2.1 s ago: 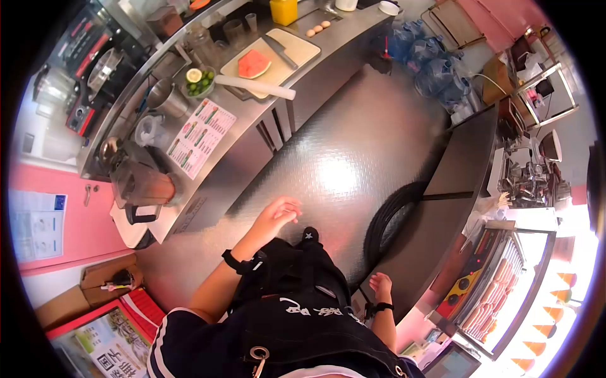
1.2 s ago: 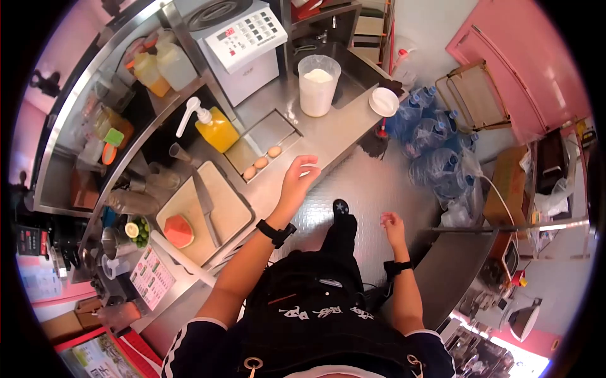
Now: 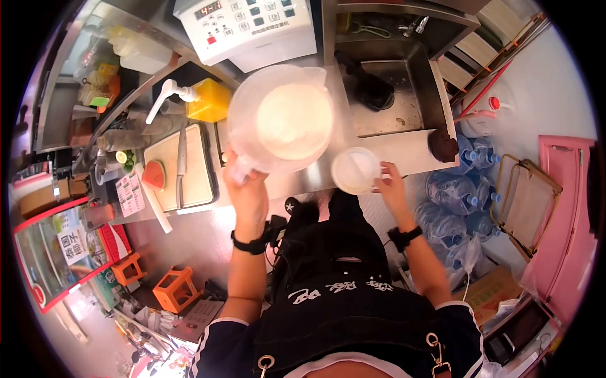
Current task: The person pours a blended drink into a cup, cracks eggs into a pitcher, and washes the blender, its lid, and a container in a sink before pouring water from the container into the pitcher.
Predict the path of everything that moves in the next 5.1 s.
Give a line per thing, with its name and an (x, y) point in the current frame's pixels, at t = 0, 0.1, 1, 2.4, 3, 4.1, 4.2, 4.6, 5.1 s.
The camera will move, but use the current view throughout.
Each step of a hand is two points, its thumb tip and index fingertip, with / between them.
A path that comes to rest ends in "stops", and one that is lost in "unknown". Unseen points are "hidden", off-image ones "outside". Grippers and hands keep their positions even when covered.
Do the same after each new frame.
translucent pitcher of flour: (281, 121) (248, 147) (189, 271) (231, 273) (301, 121) (318, 117) stops
small white bowl: (356, 171) (316, 174) (262, 173) stops
dark brown cloth: (442, 146) (442, 146) (378, 143) (339, 78) hidden hidden hidden hidden hidden
left hand: (263, 162)/(248, 142) (224, 196)/(204, 169) (199, 310)/(171, 302) (238, 313)/(214, 309) (304, 162)/(283, 144) (385, 51)/(392, 56) (381, 50)/(387, 59) (389, 44)/(386, 51) (371, 61)/(373, 55)
right hand: (375, 178)/(379, 162) (335, 177)/(340, 161) (378, 145)/(383, 132) (345, 85)/(336, 77) (416, 60)/(410, 38) (391, 35)/(389, 45) (395, 37)/(391, 43) (400, 41)/(396, 44) (387, 45)/(388, 48)

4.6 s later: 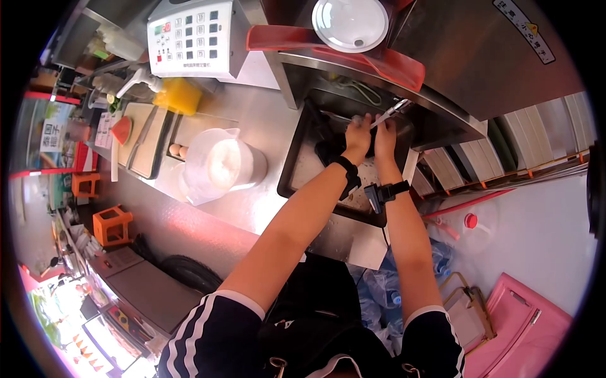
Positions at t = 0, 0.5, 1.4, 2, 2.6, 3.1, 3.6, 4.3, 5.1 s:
translucent pitcher of flour: (223, 164) (223, 164) (223, 164) (223, 164) (223, 164) (223, 164) (223, 164) (227, 171) (196, 249)
dark brown cloth: hidden hidden hidden hidden hidden (294, 209) (340, 216) (334, 181) (235, 152)
left hand: (368, 112)/(365, 119) (341, 122)/(347, 118) (366, 105)/(378, 108) (365, 111)/(377, 121) (351, 155)/(350, 160) (257, 251)/(260, 244) (236, 261)/(239, 254) (216, 203)/(217, 202) (189, 274)/(191, 280)
right hand: (382, 114)/(379, 116) (360, 114)/(362, 117) (363, 104)/(368, 103) (367, 113)/(365, 109) (360, 122)/(367, 125) (279, 213)/(285, 203) (325, 219)/(335, 209) (315, 181)/(321, 169) (224, 153)/(225, 151)

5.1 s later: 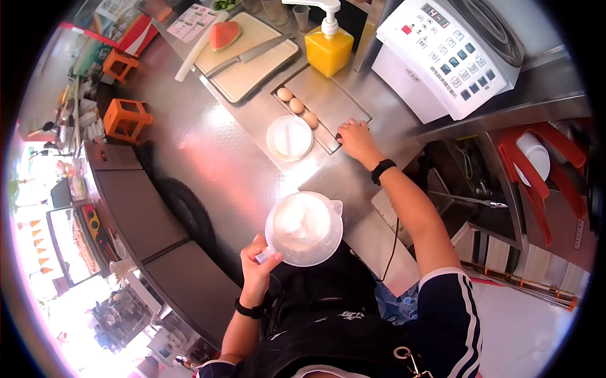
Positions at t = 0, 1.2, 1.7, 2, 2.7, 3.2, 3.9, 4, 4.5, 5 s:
translucent pitcher of flour: (304, 228) (347, 198) stops
dark brown cloth: (340, 137) (394, 155) stops
left hand: (284, 252)/(275, 256) (309, 203)/(315, 209) (202, 214)/(202, 225) (139, 207)/(144, 218) (108, 222)/(136, 213) (406, 286)/(426, 283) (337, 287)/(350, 280) (293, 272)/(303, 263) (214, 267)/(216, 261) (205, 254)/(207, 252)
right hand: (343, 136)/(344, 135) (482, 166)/(480, 170) (456, 255)/(457, 257) (369, 276)/(370, 281) (291, 272)/(290, 270) (347, 298)/(349, 294) (380, 295)/(382, 295) (439, 310)/(445, 306) unknown

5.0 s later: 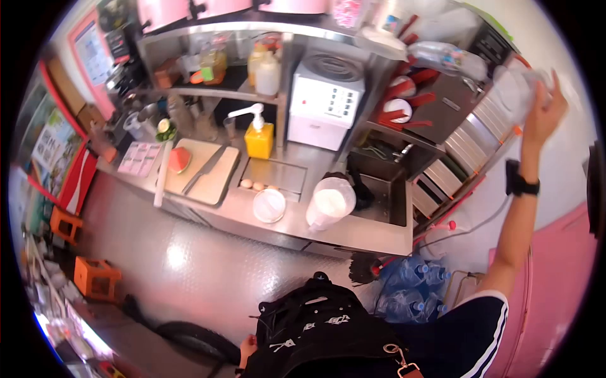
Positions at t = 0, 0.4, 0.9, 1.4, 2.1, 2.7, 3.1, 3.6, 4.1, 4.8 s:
clear printed plastic cup: (516, 91) (323, 206) (105, 269) (62, 236) (77, 176) (83, 169) (81, 169) (78, 168) (79, 167) (68, 180)
clear blender jar with black handle: (101, 144) (101, 144) (101, 144) (101, 142) (85, 156) (66, 148) (63, 145) (60, 144) (55, 139) (68, 154)
left hand: (254, 339)/(255, 337) (218, 335)/(215, 333) (106, 266)/(97, 266) (66, 230)/(58, 235) (68, 178)/(65, 169) (67, 166)/(67, 153) (65, 166)/(64, 153) (62, 166)/(60, 155) (61, 169)/(59, 156) (54, 189)/(50, 184)
right hand: (538, 82)/(549, 73) (316, 235)/(316, 211) (107, 256)/(105, 260) (88, 164)/(95, 153) (78, 151)/(81, 158) (52, 139)/(56, 135) (49, 139)/(52, 133) (44, 140)/(47, 133) (39, 150)/(40, 141) (57, 145)/(61, 139)

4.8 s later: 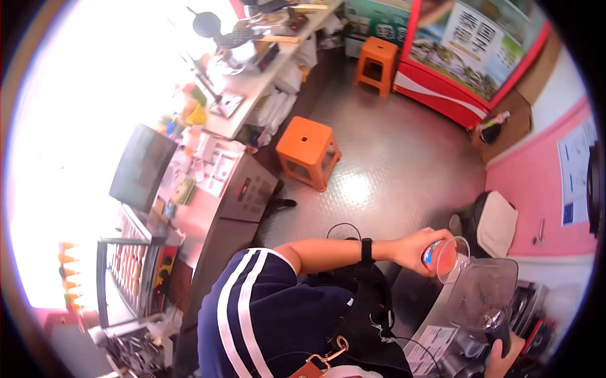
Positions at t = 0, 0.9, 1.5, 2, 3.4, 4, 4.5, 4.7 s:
clear printed plastic cup: (446, 258) (186, 196) hidden hidden hidden hidden hidden hidden
clear blender jar with black handle: (484, 298) (428, 303) (437, 360) (446, 377) (442, 365) stops
left hand: (430, 270)/(450, 238) (197, 199)/(193, 189) (273, 218)/(273, 206) (362, 219)/(365, 206) outside outside outside outside
right hand: (496, 340)/(505, 329) (439, 339)/(417, 339) outside/(415, 372) outside outside outside outside outside

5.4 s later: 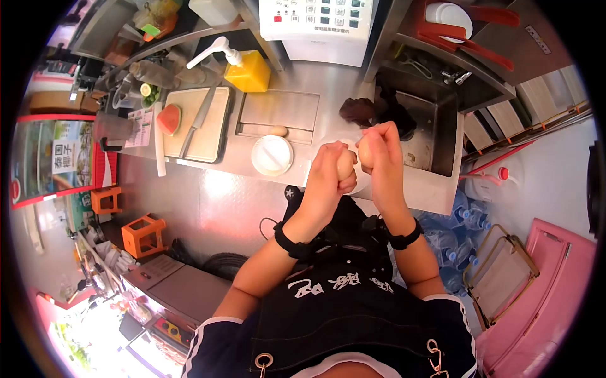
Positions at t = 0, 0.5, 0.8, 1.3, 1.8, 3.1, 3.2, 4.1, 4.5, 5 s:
brown egg: (367, 151) (375, 167) (373, 170) (368, 169) (364, 169) hidden hidden (371, 170) (375, 173) (410, 154)
left hand: (335, 141)/(351, 151) (331, 136)/(345, 158) (342, 138)/(345, 157) (348, 169)/(345, 150) (347, 169)/(341, 148) (336, 169)/(345, 145) (337, 169)/(347, 145) (325, 144)/(342, 141) (339, 142)/(344, 152) (354, 149)/(354, 163)
right hand: (373, 130)/(368, 135) (364, 147)/(365, 152) (352, 174)/(348, 154) (354, 170)/(352, 151) (352, 167)/(349, 149) (365, 167)/(351, 146) (368, 166)/(354, 144) (351, 172)/(355, 148) (352, 175)/(358, 150) (403, 151)/(409, 149)

